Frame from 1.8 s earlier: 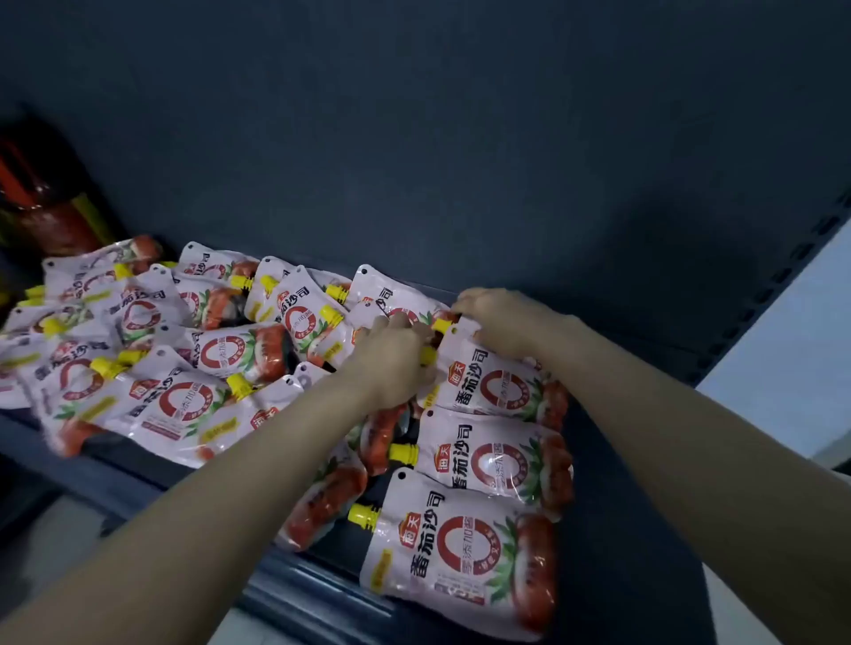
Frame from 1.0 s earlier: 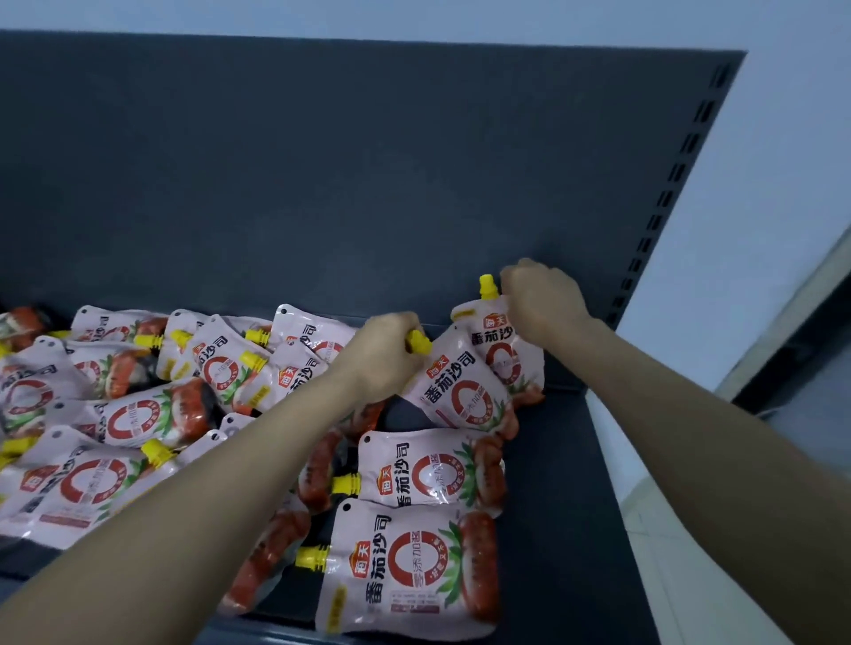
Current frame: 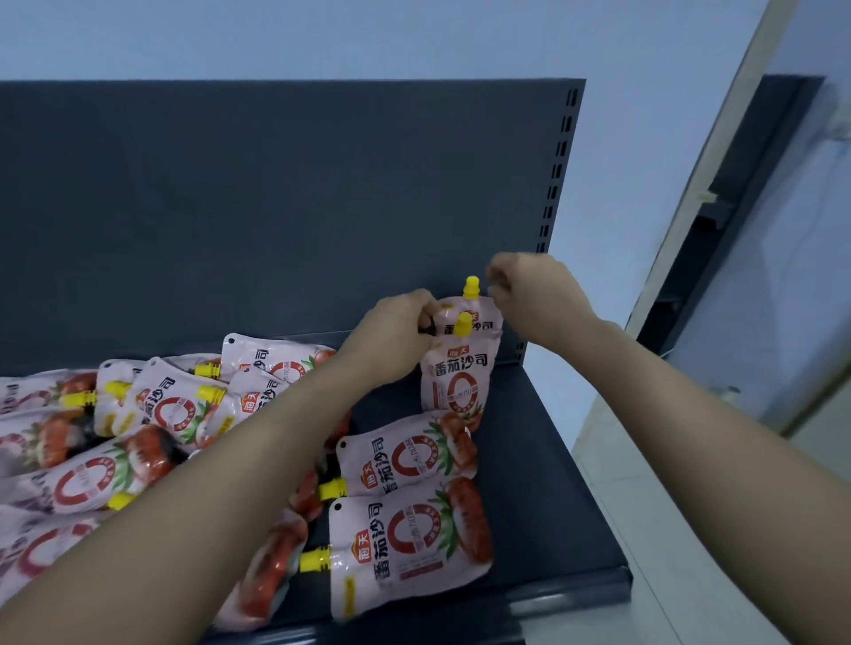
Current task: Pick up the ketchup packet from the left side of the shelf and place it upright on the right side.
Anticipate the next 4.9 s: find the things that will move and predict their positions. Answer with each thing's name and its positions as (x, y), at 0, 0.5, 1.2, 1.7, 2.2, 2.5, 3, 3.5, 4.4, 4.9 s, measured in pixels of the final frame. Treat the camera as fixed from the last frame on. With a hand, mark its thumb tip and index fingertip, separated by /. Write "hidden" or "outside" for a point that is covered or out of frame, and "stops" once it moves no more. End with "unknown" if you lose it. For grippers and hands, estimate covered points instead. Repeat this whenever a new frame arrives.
pink ketchup pouch with yellow cap: (406, 455) (406, 455) (430, 451) (480, 429) (518, 414) (534, 403) (512, 432) stops
pink ketchup pouch with yellow cap: (410, 540) (410, 540) (415, 536) (452, 513) (521, 518) (540, 520) stops
pink ketchup pouch with yellow cap: (273, 359) (273, 359) (273, 359) (273, 359) (273, 359) (273, 359) (273, 359) (273, 359) (330, 342) (356, 334)
pink ketchup pouch with yellow cap: (250, 399) (250, 399) (250, 399) (250, 399) (250, 399) (250, 399) (250, 399) (250, 399) (319, 406) (354, 393)
left hand: (435, 336)/(439, 314) (328, 447)/(330, 441) (337, 569)/(313, 515) (373, 498)/(367, 483) (510, 462)/(519, 450) (559, 466)/(561, 449) (515, 477)/(552, 442) (213, 446)/(224, 422) (209, 393)/(199, 385) (264, 354)/(256, 343)
right hand: (503, 276)/(497, 281) (364, 428)/(361, 408) (401, 401)/(394, 408) (500, 368)/(492, 380) (555, 383)/(545, 388) (564, 386)/(554, 388) (570, 340)/(538, 340) (329, 351)/(305, 342) (227, 361)/(232, 360) (339, 291)/(339, 296)

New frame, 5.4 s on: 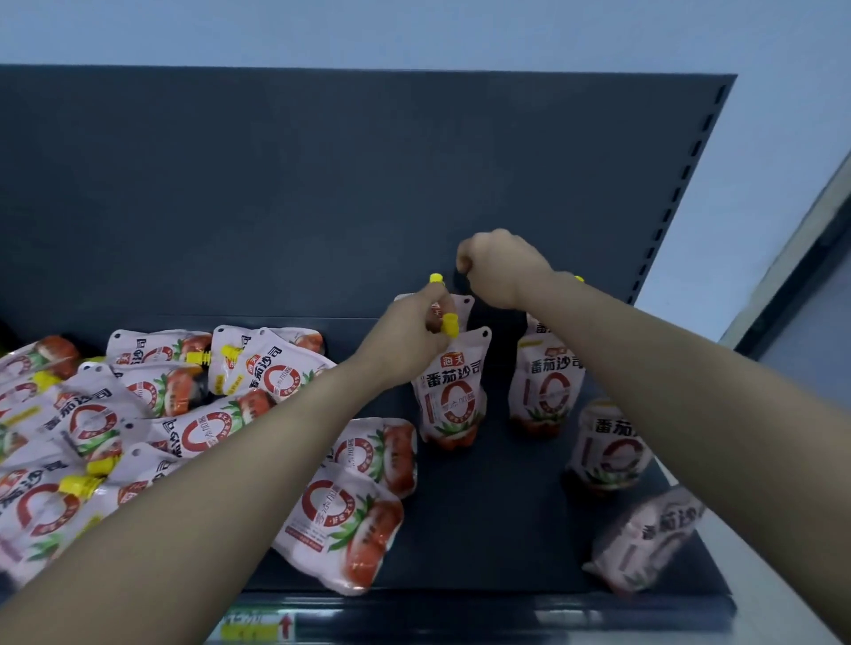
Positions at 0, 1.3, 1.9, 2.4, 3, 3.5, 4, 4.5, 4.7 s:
pink ketchup pouch with yellow cap: (452, 388) (496, 345) stops
pink ketchup pouch with yellow cap: (368, 452) (368, 452) (369, 460) (501, 461) (505, 452) (500, 423) (465, 408) (435, 398) (427, 431)
pink ketchup pouch with yellow cap: (335, 519) (322, 510) (315, 512) (439, 503) (458, 525) (476, 502) (469, 515) stops
left hand: (445, 334)/(447, 324) (263, 493)/(243, 499) (236, 494)/(235, 503) (381, 462)/(387, 449) (424, 454)/(432, 465) (444, 447)/(461, 464) (440, 480)/(461, 474) (397, 451)/(428, 435) (367, 439)/(410, 437)
right hand: (485, 265)/(464, 263) (328, 409)/(284, 420) (315, 435)/(296, 421) (497, 371)/(485, 381) (521, 397)/(517, 400) (496, 369)/(496, 380) (487, 363)/(504, 381) (478, 364)/(485, 381) (468, 377)/(472, 378)

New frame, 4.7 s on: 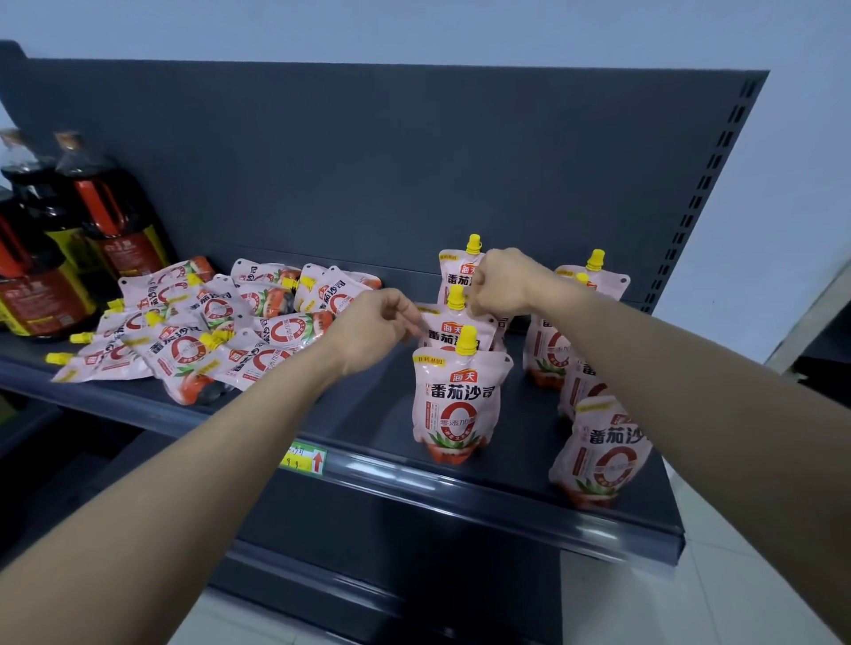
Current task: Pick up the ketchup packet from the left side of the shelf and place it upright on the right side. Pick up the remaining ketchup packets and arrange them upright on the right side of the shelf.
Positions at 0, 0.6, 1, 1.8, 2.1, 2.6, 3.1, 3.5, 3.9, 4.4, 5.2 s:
pink ketchup pouch with yellow cap: (306, 275) (306, 275) (306, 275) (312, 272) (319, 271) (370, 241) (362, 247) (355, 251) stops
pink ketchup pouch with yellow cap: (336, 295) (336, 295) (336, 295) (342, 301) (342, 293) (337, 269) (342, 264) (331, 255) stops
pink ketchup pouch with yellow cap: (289, 330) (289, 330) (289, 330) (289, 330) (289, 330) (289, 330) (289, 330) (289, 330) (289, 330) (310, 343) (347, 313)
pink ketchup pouch with yellow cap: (259, 362) (259, 362) (259, 362) (259, 362) (259, 362) (259, 362) (259, 362) (259, 362) (259, 362) (269, 370) (283, 346)
left hand: (392, 326)/(420, 323) (301, 299)/(315, 291) (267, 291)/(270, 287) (320, 293)/(306, 296) (316, 291)/(308, 298) (333, 259)/(331, 260) (350, 258)/(343, 255) (305, 264)/(304, 253) (216, 337)/(205, 338) (238, 341)/(214, 341) (278, 298)/(267, 278)
right hand: (479, 306)/(485, 310) (386, 252)/(380, 262) (331, 267)/(332, 260) (309, 272)/(300, 276) (319, 271)/(318, 270) (381, 238)/(389, 236) (397, 218)/(393, 228) (332, 204)/(327, 215) (264, 300)/(251, 303) (264, 332)/(254, 322) (349, 256)/(343, 261)

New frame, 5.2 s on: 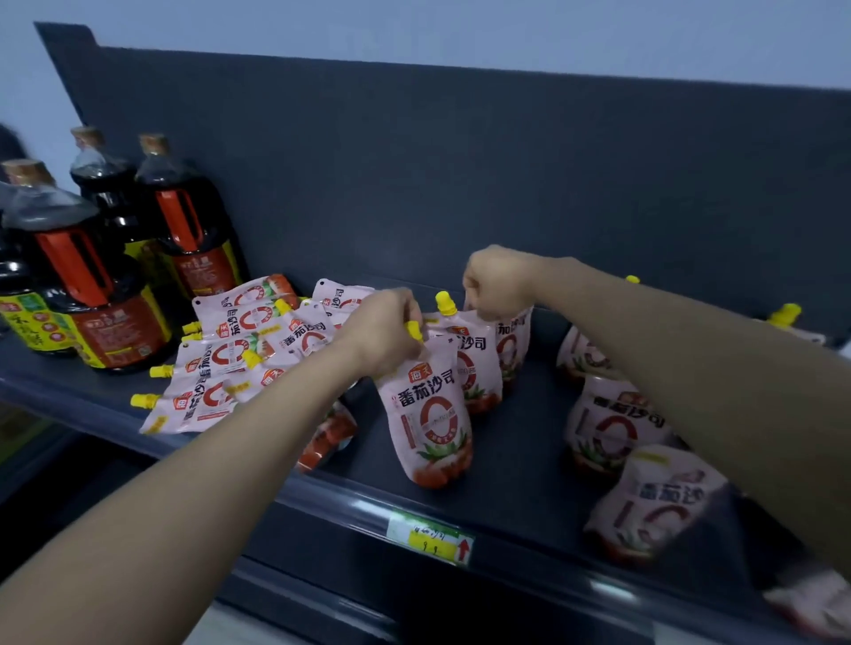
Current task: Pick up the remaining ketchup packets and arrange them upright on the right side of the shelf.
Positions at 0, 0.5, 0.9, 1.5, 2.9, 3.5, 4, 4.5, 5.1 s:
pink ketchup pouch with yellow cap: (471, 359) (506, 369) (507, 370) (507, 370) (507, 370) (507, 370) (507, 370) (507, 370) hidden
pink ketchup pouch with yellow cap: (428, 412) (459, 400) (475, 395) (473, 413) stops
pink ketchup pouch with yellow cap: (340, 295) (340, 295) (340, 295) (340, 295) (347, 304) (390, 271) (416, 281) (385, 261) (385, 261)
pink ketchup pouch with yellow cap: (353, 330) (353, 330) (353, 330) (353, 330) (344, 320) (339, 279) (343, 271) (293, 268) (293, 268)
left hand: (421, 353)/(415, 331) (470, 358)/(471, 335) (502, 353)/(500, 328) (291, 297)/(290, 297) (298, 301)/(301, 310) (356, 253)/(360, 263) (405, 263)/(407, 263) (357, 239)/(362, 239) (263, 343)/(260, 347)
right hand: (495, 301)/(493, 310) (534, 337)/(550, 343) (557, 306)/(555, 316) (367, 253)/(361, 265) (325, 287)/(318, 285) (418, 238)/(415, 245) (437, 258)/(434, 263) (398, 212)/(400, 213) (302, 316)/(309, 306)

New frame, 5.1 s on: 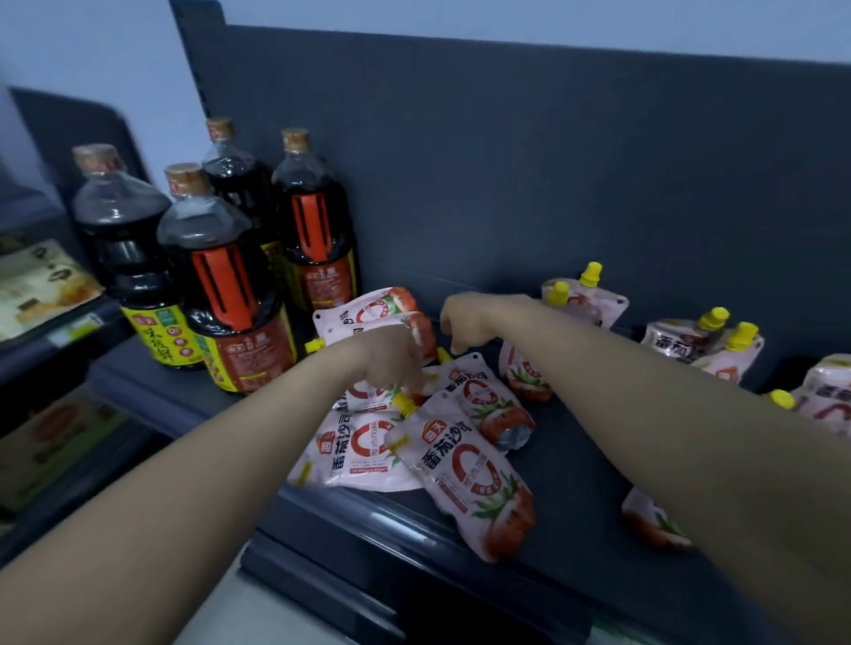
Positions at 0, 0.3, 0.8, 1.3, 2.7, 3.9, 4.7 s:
pink ketchup pouch with yellow cap: (481, 396) (483, 398) (485, 405) (510, 408) (555, 362) stops
pink ketchup pouch with yellow cap: (465, 472) (462, 474) (454, 473) (458, 456) (532, 448) stops
pink ketchup pouch with yellow cap: (363, 311) (363, 311) (363, 311) (363, 311) hidden (349, 303) (393, 274)
pink ketchup pouch with yellow cap: (374, 335) (374, 335) (374, 335) hidden hidden (373, 332) (378, 314)
left hand: (422, 386)/(410, 386) (436, 414)/(407, 415) (424, 411)/(407, 411) (434, 385)/(436, 386) (444, 315)/(448, 314) (333, 349)/(323, 328) (345, 311)/(344, 308)
right hand: (453, 350)/(453, 336) (437, 374)/(438, 363) (449, 373)/(442, 357) (502, 329)/(506, 327) (513, 254)/(503, 267) (362, 316)/(362, 309) (404, 268)/(400, 274)

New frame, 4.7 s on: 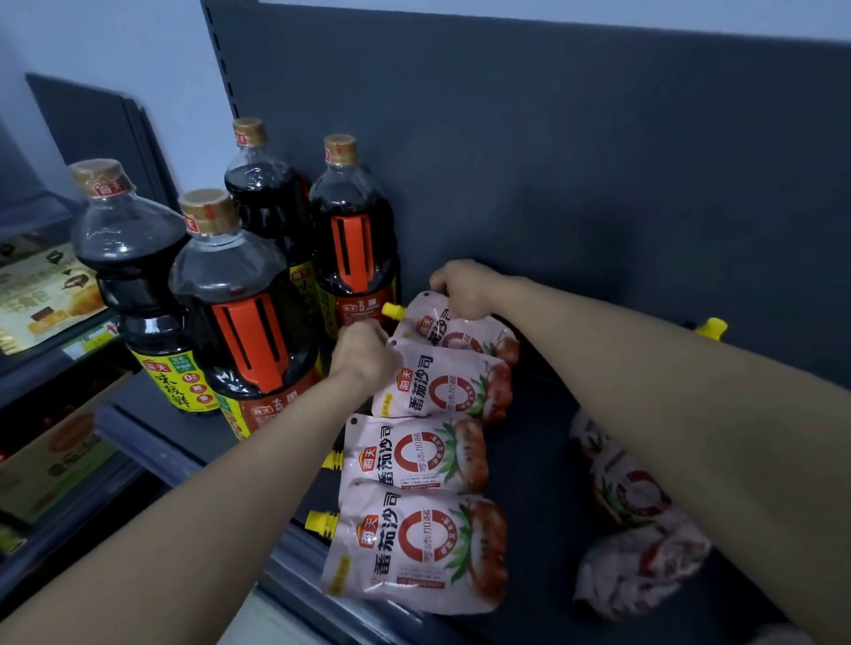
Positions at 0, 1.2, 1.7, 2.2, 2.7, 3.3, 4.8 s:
pink ketchup pouch with yellow cap: (459, 330) (594, 411) stops
pink ketchup pouch with yellow cap: (443, 387) (550, 406) (562, 520) stops
pink ketchup pouch with yellow cap: (415, 453) (415, 453) (415, 453) (413, 457) (438, 444) (483, 441) (481, 493)
pink ketchup pouch with yellow cap: (418, 545) (418, 545) (418, 545) (424, 554) (437, 551) (411, 541) outside
left hand: (388, 353)/(388, 354) (525, 329)/(512, 321) (370, 424)/(356, 427) (360, 538)/(336, 524) (362, 492)/(360, 472) (406, 429)/(421, 434) outside
right hand: (458, 303)/(454, 311) (570, 262)/(567, 271) (391, 371)/(387, 360) (370, 469)/(341, 412) (389, 381)/(375, 366) (522, 361)/(520, 379) outside

